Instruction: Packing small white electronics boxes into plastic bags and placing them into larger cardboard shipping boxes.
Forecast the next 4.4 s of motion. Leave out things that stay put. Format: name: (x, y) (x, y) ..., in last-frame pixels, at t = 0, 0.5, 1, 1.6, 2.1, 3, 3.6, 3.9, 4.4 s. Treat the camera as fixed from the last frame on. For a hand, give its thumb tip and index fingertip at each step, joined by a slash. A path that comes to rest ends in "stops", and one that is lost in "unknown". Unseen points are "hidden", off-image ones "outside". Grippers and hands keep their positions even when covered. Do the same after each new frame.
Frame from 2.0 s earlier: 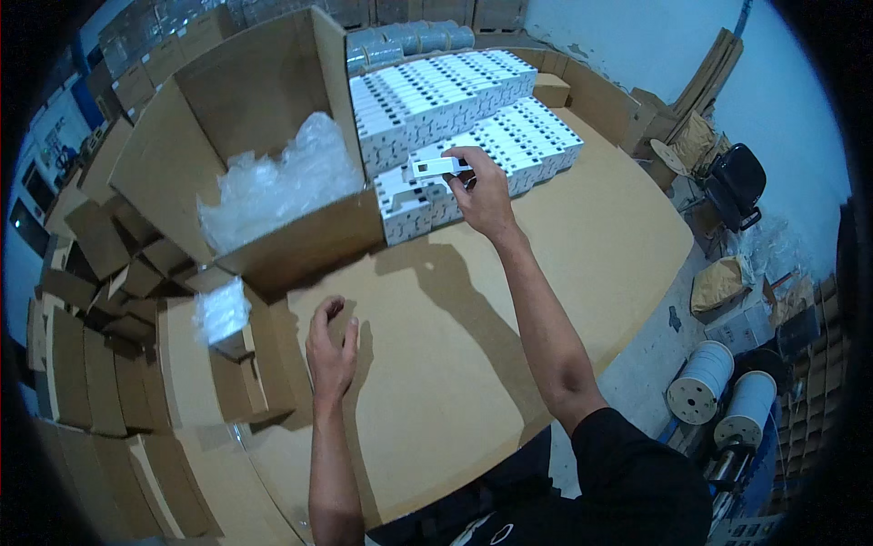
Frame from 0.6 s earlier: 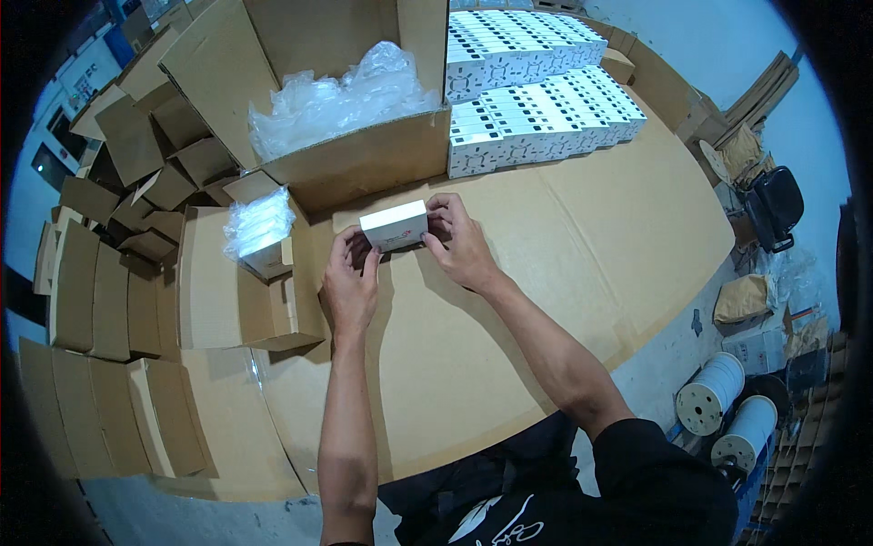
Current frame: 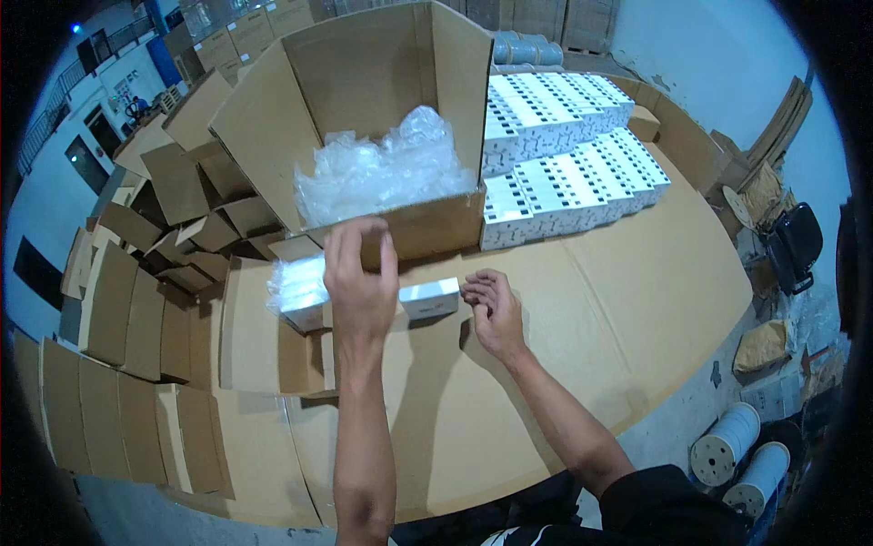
clear plastic bag: hidden hidden (341, 121) (438, 345) (439, 338) (440, 365) (436, 347) (433, 352) (433, 359)
left hand: (385, 243)/(374, 227) (357, 160)/(344, 158) (341, 121)/(336, 131) (415, 331)/(415, 329) (416, 340)/(407, 330) (423, 349)/(421, 344) (397, 342)/(397, 342) (388, 339)/(397, 340) (429, 361)/(413, 349)
right hand: (481, 304)/(476, 275) (477, 304)/(473, 282) (478, 310)/(479, 287) (445, 343)/(460, 322) (468, 327)/(478, 338) (457, 330)/(455, 335) (469, 319)/(472, 336) (466, 323)/(468, 340) (465, 323)/(460, 340)

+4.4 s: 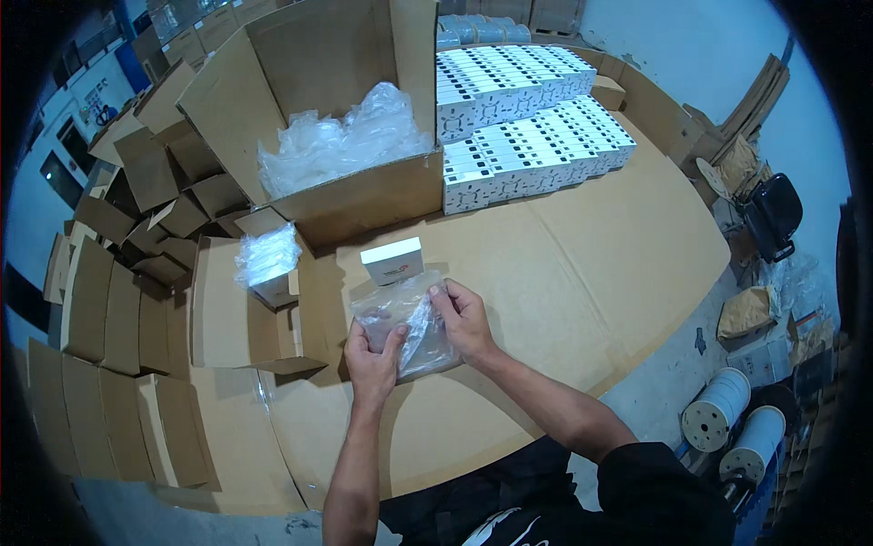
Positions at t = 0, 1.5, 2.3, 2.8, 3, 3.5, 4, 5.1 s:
small white electronics box: (393, 261) (387, 266) (402, 231) (393, 246) (398, 260) (399, 298) (387, 277) (400, 306)
clear plastic bag: (405, 325) (399, 320) (397, 314) (395, 317) (400, 318) (405, 318) (393, 295) (397, 301)
left hand: (401, 326)/(385, 315) (420, 340)/(379, 305) (417, 335)/(373, 300) (414, 335)/(370, 298) (415, 336)/(371, 300) (403, 323)/(377, 304) (377, 286)/(365, 280) (382, 293)/(367, 280)
right hand: (435, 285)/(431, 304) (403, 272)/(388, 266) (429, 240)/(432, 223) (432, 245)/(439, 234) (433, 249)/(441, 240) (417, 272)/(423, 261) (406, 280)/(403, 265) (412, 286)/(405, 255)

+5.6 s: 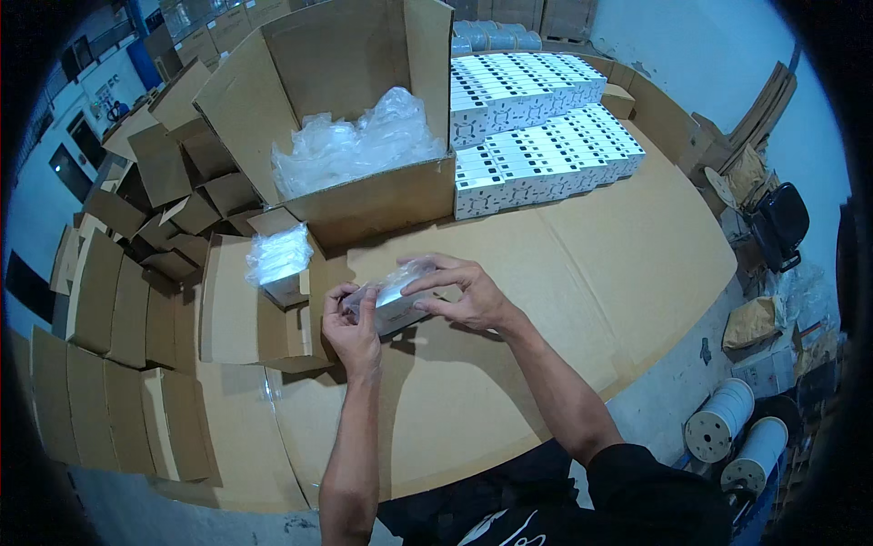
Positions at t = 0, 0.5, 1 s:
left hand: (371, 292)/(355, 286) (365, 291)/(352, 280) (403, 311)/(393, 298)

